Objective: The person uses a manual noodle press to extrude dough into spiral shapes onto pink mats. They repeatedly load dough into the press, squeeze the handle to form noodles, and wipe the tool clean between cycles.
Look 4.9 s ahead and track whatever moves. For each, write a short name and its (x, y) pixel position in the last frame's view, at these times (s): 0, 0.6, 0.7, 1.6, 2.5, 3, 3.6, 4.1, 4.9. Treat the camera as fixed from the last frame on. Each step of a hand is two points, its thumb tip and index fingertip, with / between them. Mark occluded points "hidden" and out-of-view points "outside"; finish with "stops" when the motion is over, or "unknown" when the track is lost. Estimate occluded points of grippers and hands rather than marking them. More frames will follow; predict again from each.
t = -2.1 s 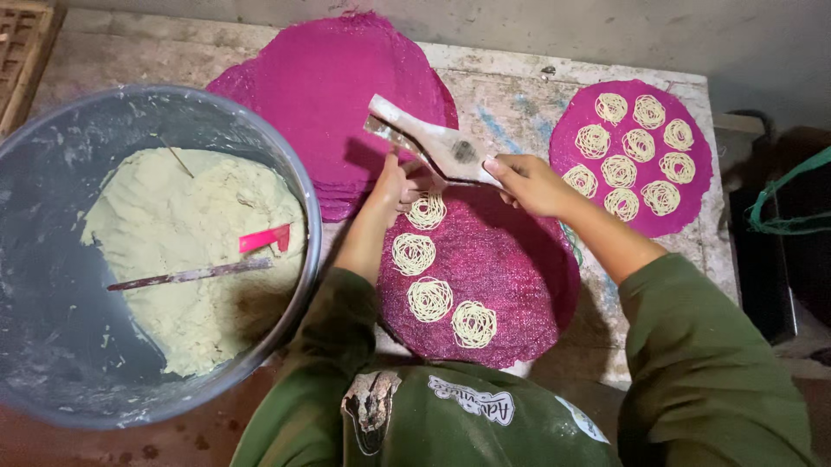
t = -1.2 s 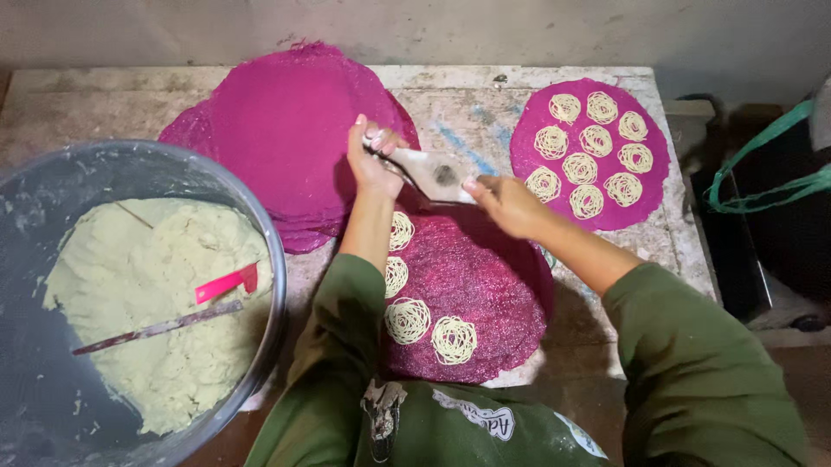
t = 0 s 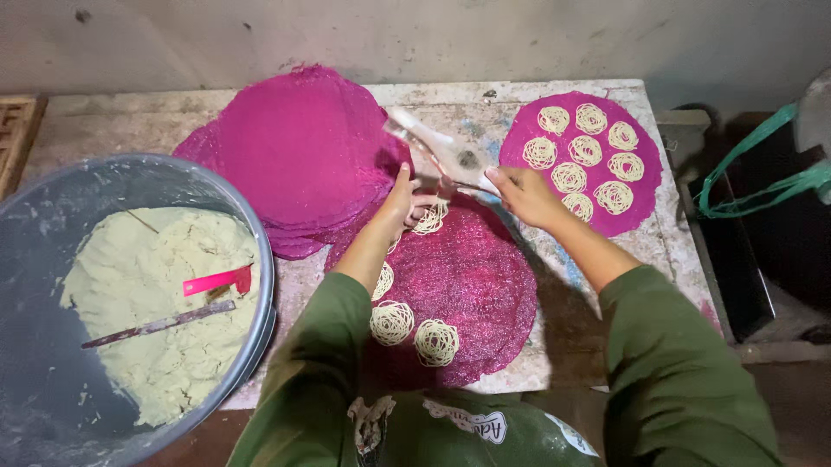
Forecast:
wooden noodle press: (457, 161) (411, 282) (376, 380) (22, 379) outside outside outside outside outside
long flat dough stick: (160, 324) (160, 324) (160, 324) hidden (133, 326) (191, 317) (105, 317) (17, 323) (91, 344)
left hand: (406, 159)/(426, 177) (427, 308)/(421, 286) (422, 379)/(425, 370) (88, 402)/(102, 394) outside outside (34, 378)/outside (31, 365)/outside outside
right hand: (487, 168)/(495, 194) (469, 315)/(478, 286) (457, 402)/(454, 337) (44, 292)/outside (130, 323)/(129, 319) (205, 331)/(201, 327) (101, 310)/(121, 303) (24, 320)/(23, 305) (122, 360)/(89, 340)

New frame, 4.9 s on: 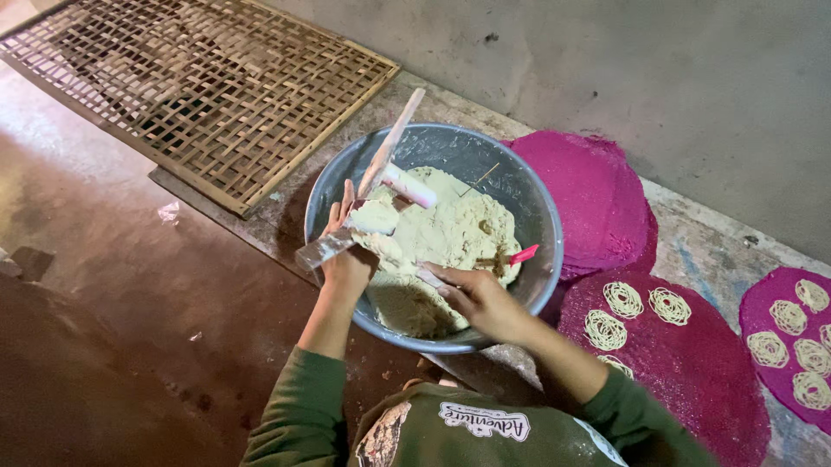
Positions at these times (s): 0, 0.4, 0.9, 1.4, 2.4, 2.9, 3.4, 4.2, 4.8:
wooden noodle press: (370, 208) (388, 206) (408, 241) (403, 241) (399, 240) (391, 227) (378, 211) (320, 160) (641, 379)
long flat dough stick: (418, 270) (434, 251) (503, 231) (481, 223) (493, 228) (471, 218) (430, 198) (426, 251) (448, 286)
left hand: (387, 229)/(375, 203) (396, 225)/(373, 181) (421, 267)/(430, 236) (418, 269)/(416, 226) (419, 243)/(404, 200) (403, 232)/(392, 193) (397, 225)/(374, 186) (345, 192)/(331, 173) (621, 396)/(619, 364)
right hand: (445, 296)/(428, 267) (449, 269)/(439, 261) (456, 257)/(456, 250) (495, 233)/(485, 227) (476, 246)/(472, 239) (505, 230)/(497, 225) (466, 233)/(445, 201) (456, 268)/(436, 245) (727, 416)/(734, 371)

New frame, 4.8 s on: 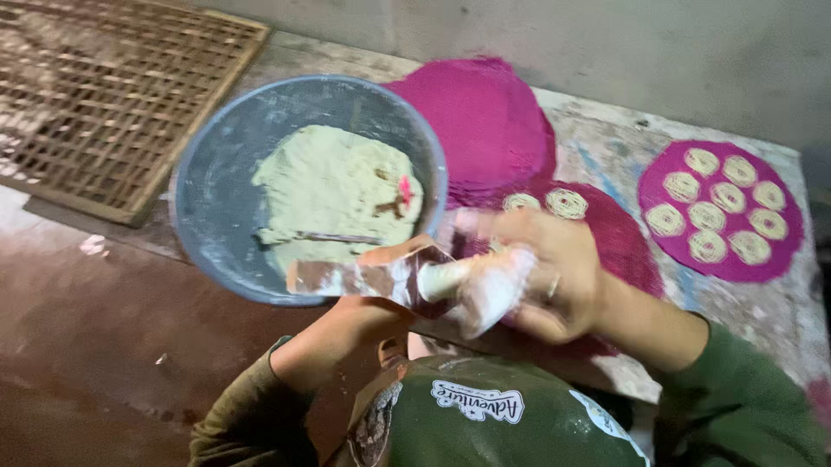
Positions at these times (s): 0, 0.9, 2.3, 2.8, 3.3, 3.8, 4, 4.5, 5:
wooden noodle press: (448, 282) (742, 313) (574, 297) (588, 297) (603, 284) (622, 279) (605, 288) (578, 248) (585, 249)
dark pink round mesh mat: (591, 246) (554, 274) (574, 265) stops
left hand: (450, 303)/(452, 273) (488, 319)/(466, 286) (494, 222)/(508, 220) (505, 219)/(519, 218) (536, 241)/(550, 262) (512, 314)/(522, 289) (500, 225)/(544, 210) (498, 177)/(510, 187) (505, 181)/(516, 190)
right hand: (505, 293)/(492, 250) (701, 388)/(680, 337) (620, 330)/(608, 378) (629, 328)/(623, 378) (646, 318)/(629, 351) (666, 319)/(635, 346) (655, 318)/(623, 353) (617, 268)/(618, 311) (622, 269)/(632, 313)

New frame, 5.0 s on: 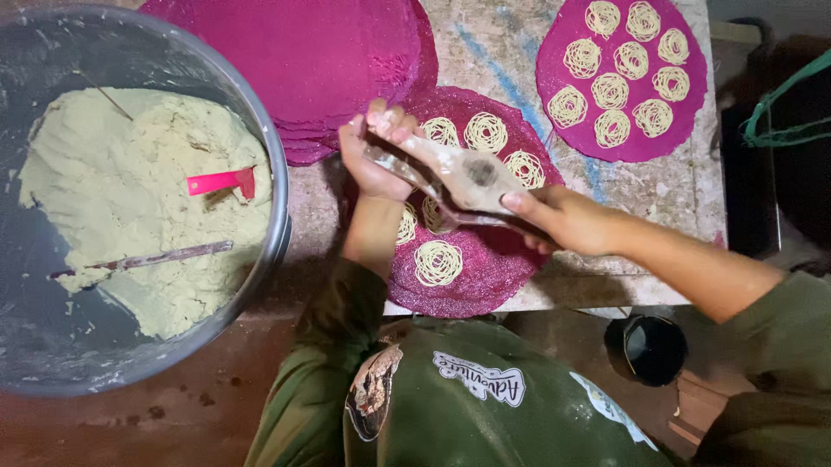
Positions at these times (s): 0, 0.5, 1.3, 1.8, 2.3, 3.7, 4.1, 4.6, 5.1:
wooden noodle press: (467, 182) (478, 155) (511, 156) (510, 136) (513, 126) (509, 228) (508, 227) (525, 201) (546, 183)
left hand: (356, 115)/(373, 125) (409, 130)/(434, 145) (393, 64)/(434, 82) (396, 57)/(425, 87) (394, 42)/(429, 68) (400, 154)/(430, 179) (400, 157)/(429, 180) (460, 160)/(490, 183) (461, 230)/(463, 182)
right hand: (509, 197)/(528, 235) (521, 177)/(531, 205) (560, 168)/(549, 212) (551, 152)/(551, 177) (554, 142)/(553, 159) (547, 243)/(548, 260) (549, 244)/(547, 253) (566, 226)/(576, 241) (575, 216)/(572, 219)

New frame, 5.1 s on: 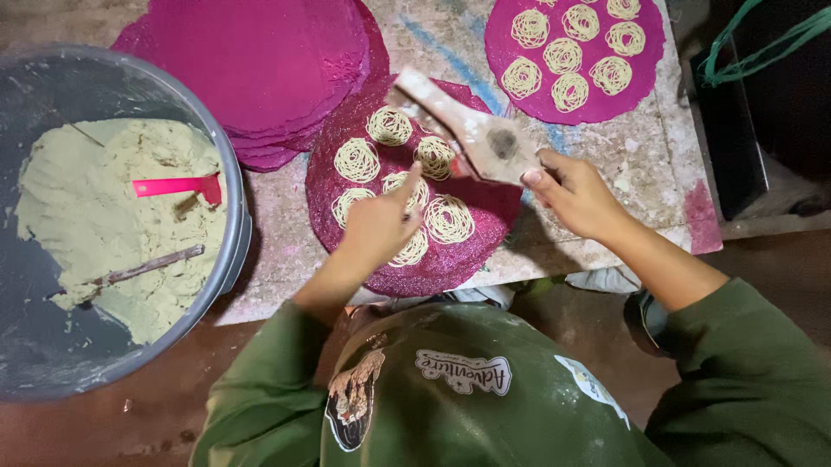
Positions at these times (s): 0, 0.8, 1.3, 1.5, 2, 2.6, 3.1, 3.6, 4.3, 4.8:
wooden noodle press: (491, 145) (173, 389) outside outside outside outside outside outside outside outside
long flat dough stick: (132, 271) (132, 271) (123, 252) (119, 244) (119, 227) (194, 240) (93, 195) (32, 200) (88, 216) outside
left hand: (419, 204)/(415, 158) (138, 358)/(144, 341) (105, 314)/(108, 297) (11, 296)/(4, 281) outside outside (42, 261)/outside (37, 245)/outside (17, 218)/outside (29, 297)/(15, 272)
right hand: (521, 172)/(525, 178) (248, 363)/(270, 313) outside (116, 222)/(100, 210) (144, 221)/(127, 217) (187, 244)/(190, 242) (109, 174)/(106, 172) (92, 184)/(57, 177) (126, 225)/(79, 212) (9, 128)/outside

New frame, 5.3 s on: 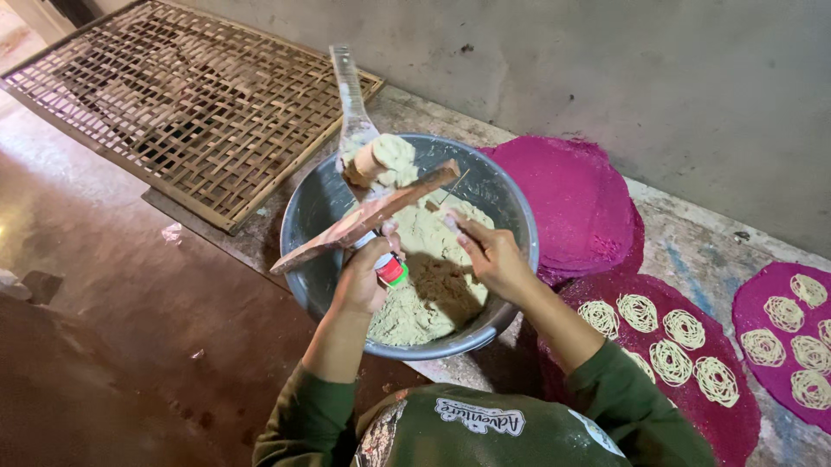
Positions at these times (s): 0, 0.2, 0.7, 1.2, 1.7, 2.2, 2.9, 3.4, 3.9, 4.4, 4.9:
wooden noodle press: (370, 195) (369, 194) (364, 229) (377, 247) (366, 245) (383, 267) (342, 241) (349, 221) (451, 264) (617, 442) outside
long flat dough stick: (448, 218) (447, 231) (479, 232) (457, 255) (457, 234) (453, 262) (400, 255) (406, 264) (408, 275) (409, 286) (409, 286)
left hand: (389, 242)/(385, 212) (377, 248)/(381, 224) (376, 283)/(377, 256) (373, 243)/(359, 211) (378, 286)/(380, 265) (399, 282)/(398, 236) (357, 254)/(331, 217) (362, 242)/(331, 200) (428, 304)/(438, 271) outside/(610, 433) (606, 411)/(593, 348)
right hand: (457, 241)/(448, 215) (469, 251)/(457, 225) (500, 251)/(483, 232) (485, 265)/(466, 248) (476, 247)/(453, 233) (436, 282)/(430, 272) (432, 276)/(411, 256) (427, 282)/(414, 258) (528, 243)/(508, 194) outside/(689, 459) outside

